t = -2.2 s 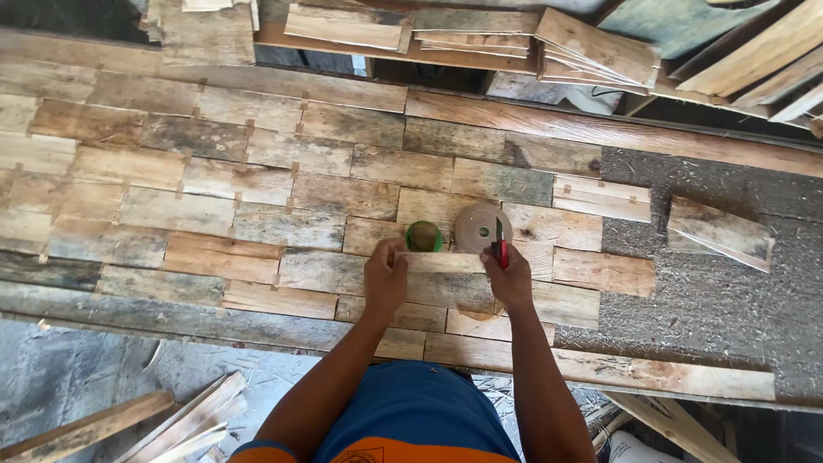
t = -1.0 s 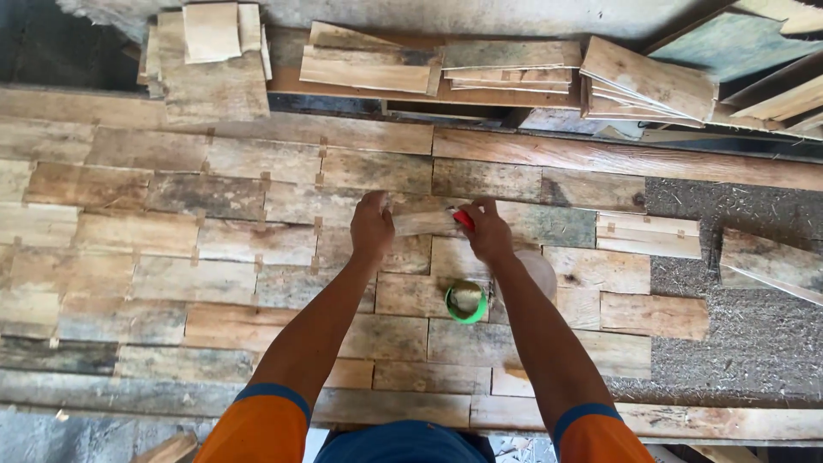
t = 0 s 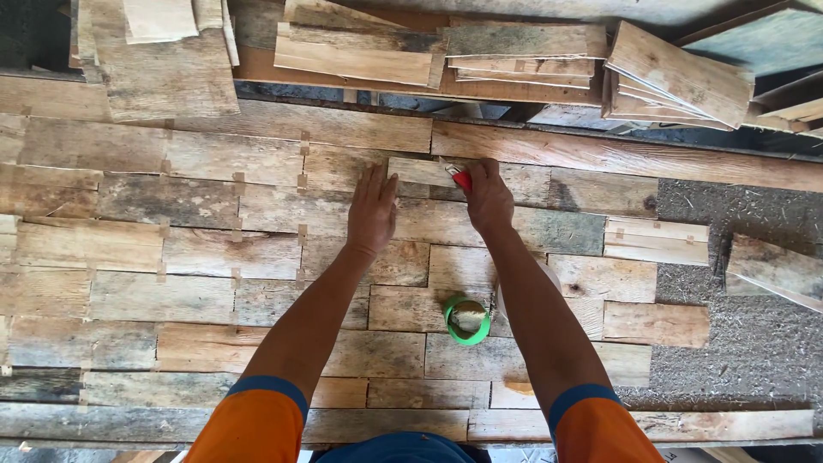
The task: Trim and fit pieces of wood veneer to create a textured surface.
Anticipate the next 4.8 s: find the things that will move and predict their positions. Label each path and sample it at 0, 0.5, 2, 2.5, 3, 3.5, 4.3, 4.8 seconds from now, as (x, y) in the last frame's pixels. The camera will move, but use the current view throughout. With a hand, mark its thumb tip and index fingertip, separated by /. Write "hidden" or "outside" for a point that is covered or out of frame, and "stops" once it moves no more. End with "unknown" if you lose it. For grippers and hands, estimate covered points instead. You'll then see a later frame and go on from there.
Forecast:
red utility knife: (460, 179) (503, 174) (498, 176) (499, 177) (514, 192) (520, 226) (505, 219) (504, 218)
left hand: (391, 201)/(393, 174) (400, 201)/(390, 174) (402, 202)/(389, 171) (402, 202)/(389, 172) (434, 221)/(432, 189) (474, 237)/(475, 201) (475, 228)/(469, 191) (475, 228)/(469, 191)
right hand: (461, 186)/(468, 166) (484, 185)/(497, 178) (479, 181)/(487, 177) (480, 181)/(485, 177) (495, 194)/(506, 189) (508, 231)/(518, 222) (500, 234)/(515, 204) (498, 234)/(513, 203)

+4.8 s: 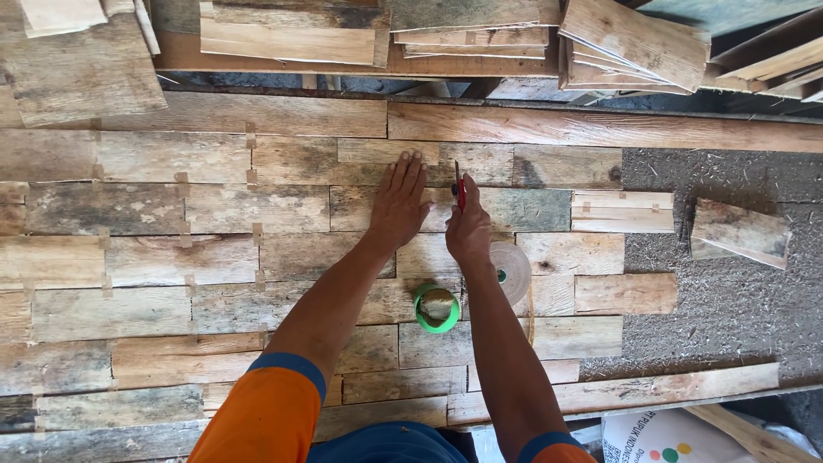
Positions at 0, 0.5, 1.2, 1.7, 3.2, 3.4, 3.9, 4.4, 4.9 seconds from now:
red utility knife: (460, 190) (458, 188) (448, 167) (444, 164) (438, 179) (438, 179) (438, 163) (436, 159) (438, 170)
left hand: (433, 203)/(423, 164) (432, 201)/(424, 162) (428, 195)/(423, 160) (419, 191)/(428, 158) (421, 187)/(425, 155) stops
right hand: (456, 208)/(469, 174) (455, 205)/(470, 174) (447, 181)/(452, 158) (443, 184)/(448, 155) (441, 199)/(440, 174) (442, 199)/(444, 176) (439, 177)/(441, 153) (439, 173)/(437, 156) (442, 187)/(440, 164)

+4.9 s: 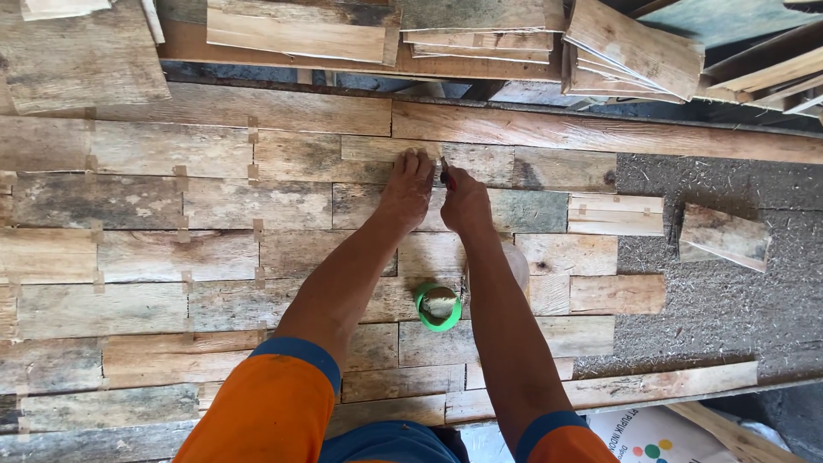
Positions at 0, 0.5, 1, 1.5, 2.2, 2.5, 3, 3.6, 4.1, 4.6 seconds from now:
red utility knife: (446, 175) (447, 179) (446, 184) (469, 197) (351, 282) (326, 202) (338, 159) (337, 159) (332, 169) (340, 179)
left hand: (425, 189)/(426, 158) (425, 190)/(430, 157) (421, 191)/(429, 158) (418, 190)/(430, 158) (393, 170)/(381, 155) (391, 173)/(381, 153) (397, 178)/(388, 162) stops
right hand: (450, 192)/(448, 169) (450, 195)/(448, 173) (449, 199)/(449, 175) (465, 212)/(474, 188) (361, 301)/(340, 261) (336, 217)/(337, 185) (343, 182)/(347, 150) (342, 177)/(353, 148) (329, 196)/(342, 165) (341, 185)/(352, 165)

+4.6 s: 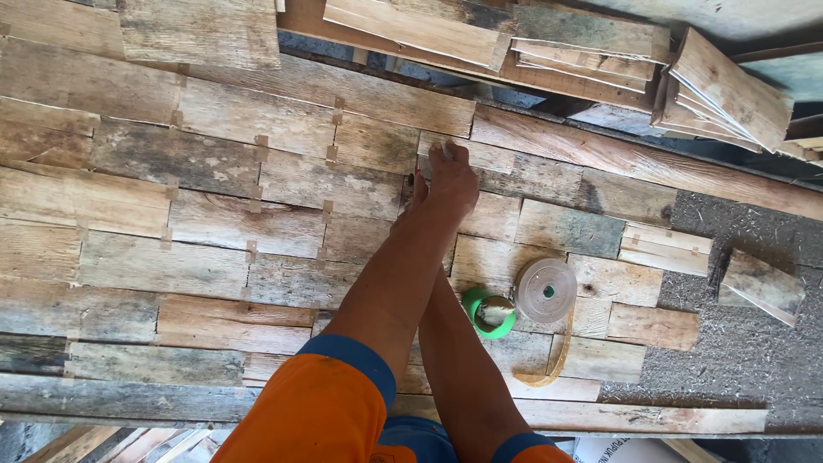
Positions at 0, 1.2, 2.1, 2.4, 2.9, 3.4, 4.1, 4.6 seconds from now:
red utility knife: (411, 183) (416, 154) (414, 161) (415, 166) (416, 179) (405, 190) (483, 210) (452, 159)
left hand: (458, 191)/(454, 169) (460, 199)/(455, 168) (462, 199)/(454, 176) (463, 199)/(456, 173) (462, 200)/(456, 171) (456, 195)/(455, 169) (420, 158)/(454, 138) (415, 150)/(457, 130)
right hand: (414, 190)/(424, 170) (441, 196)/(454, 175) (478, 234)/(488, 214) (475, 242)/(483, 224) (408, 248)/(415, 229) (375, 260)/(383, 242) (501, 217)/(497, 208) (473, 166)/(464, 158)

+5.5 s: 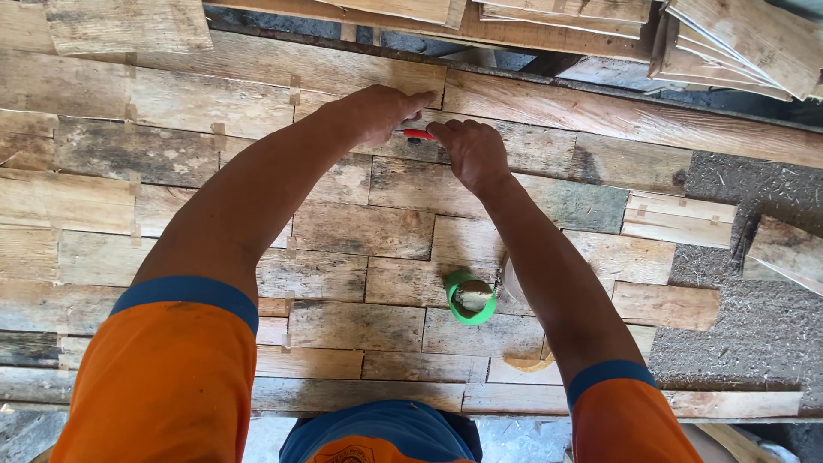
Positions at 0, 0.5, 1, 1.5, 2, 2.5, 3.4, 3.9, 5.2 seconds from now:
red utility knife: (417, 135) (419, 133) (435, 134) (457, 137) (468, 140) (473, 142) (483, 144) (488, 142) (510, 147)
left hand: (381, 132)/(434, 92) (386, 135)/(434, 86) (389, 136)/(433, 84) (385, 134)/(433, 88) (390, 137)/(429, 89) (415, 149)/(429, 93) (433, 141)/(427, 124) (429, 145)/(424, 123) (429, 134)/(422, 119)
right hand: (451, 145)/(433, 130) (457, 146)/(430, 125) (472, 149)/(448, 128) (494, 150)/(466, 127) (501, 151)/(476, 130) (501, 152)/(482, 134) (511, 147)/(488, 133) (516, 152)/(497, 138) (533, 147)/(516, 138)

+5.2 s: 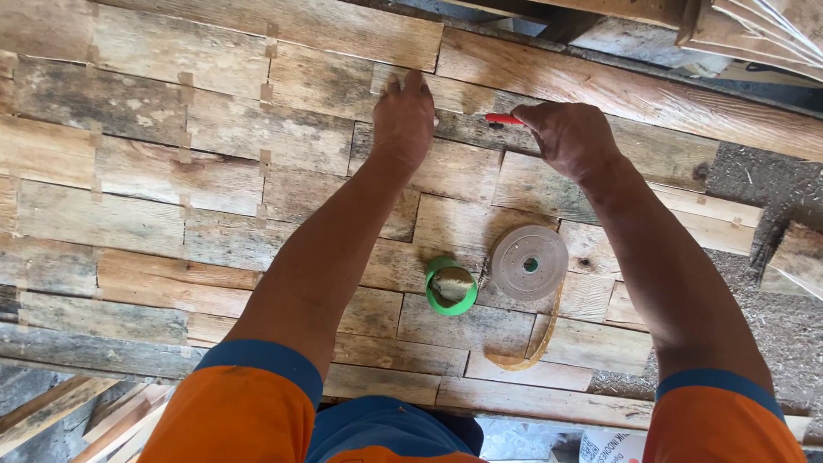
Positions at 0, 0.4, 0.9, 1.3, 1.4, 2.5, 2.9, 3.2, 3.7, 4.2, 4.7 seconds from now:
narrow pale veneer strip: (435, 90) (434, 89) (435, 89) (434, 91) (434, 90) (432, 86) (432, 86) (432, 86) (421, 85) (416, 86) (425, 140)
red utility knife: (503, 120) (513, 121) (526, 122) (534, 125) (535, 125) (597, 293) (585, 290) (572, 286) stops
left hand: (421, 103)/(414, 87) (421, 111)/(413, 86) (421, 112)/(414, 85) (419, 115)/(415, 88) (416, 117)/(414, 86) (363, 103)/(343, 57) (358, 101)/(346, 53) (359, 101)/(347, 53) (356, 100)/(343, 53) (353, 98)/(346, 52) (349, 99)/(346, 52)
right hand: (532, 122)/(513, 111) (547, 126)/(524, 113) (552, 130)/(534, 116) (561, 124)/(540, 119) (561, 126)/(541, 118) (585, 306)/(601, 304) (576, 267)/(588, 260) (482, 146)/(491, 122) (451, 116)/(482, 87) (454, 124)/(467, 83) (471, 138)/(476, 124)

